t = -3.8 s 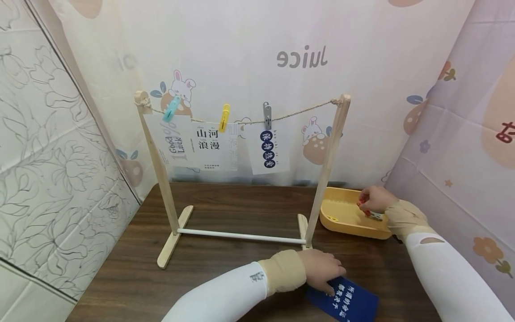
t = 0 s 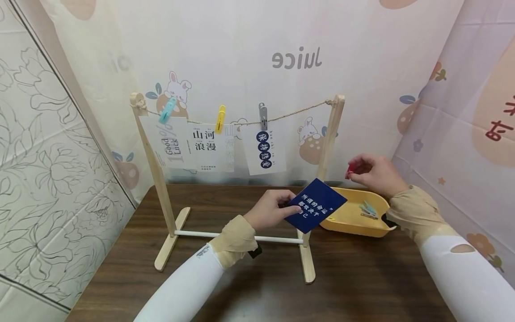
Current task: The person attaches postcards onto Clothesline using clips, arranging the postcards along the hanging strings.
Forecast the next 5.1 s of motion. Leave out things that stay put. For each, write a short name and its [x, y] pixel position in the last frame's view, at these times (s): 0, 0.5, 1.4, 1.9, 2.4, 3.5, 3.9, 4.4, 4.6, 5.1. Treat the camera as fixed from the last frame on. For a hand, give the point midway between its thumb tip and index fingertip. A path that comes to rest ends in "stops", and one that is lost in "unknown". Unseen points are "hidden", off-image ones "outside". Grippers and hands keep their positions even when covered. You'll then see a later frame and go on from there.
dark blue postcard: [315, 206] [311, 191] [306, 175] [306, 168] [304, 163] [306, 155] [307, 152] stops
red clothespin: [351, 169] [350, 162] [349, 146] [354, 136] [356, 129] [339, 117] [328, 111] [321, 106] [317, 103] [312, 99]
left hand: [309, 209] [305, 198] [302, 183] [302, 176] [301, 172] [304, 164] [307, 161] stops
right hand: [358, 172] [358, 164] [363, 146] [371, 136] [374, 128] [355, 117] [345, 110] [335, 101] [331, 98] [323, 90]

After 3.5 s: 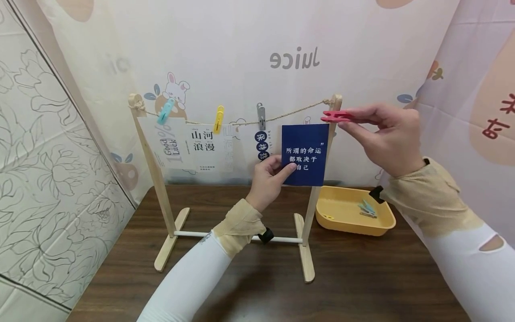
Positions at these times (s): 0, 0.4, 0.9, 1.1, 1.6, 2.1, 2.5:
red clothespin: [336, 116] [326, 111] [318, 105] [314, 102] [309, 99] [308, 100] hidden
right hand: [353, 117] [342, 110] [332, 101] [328, 97] [320, 90] [317, 90] unknown

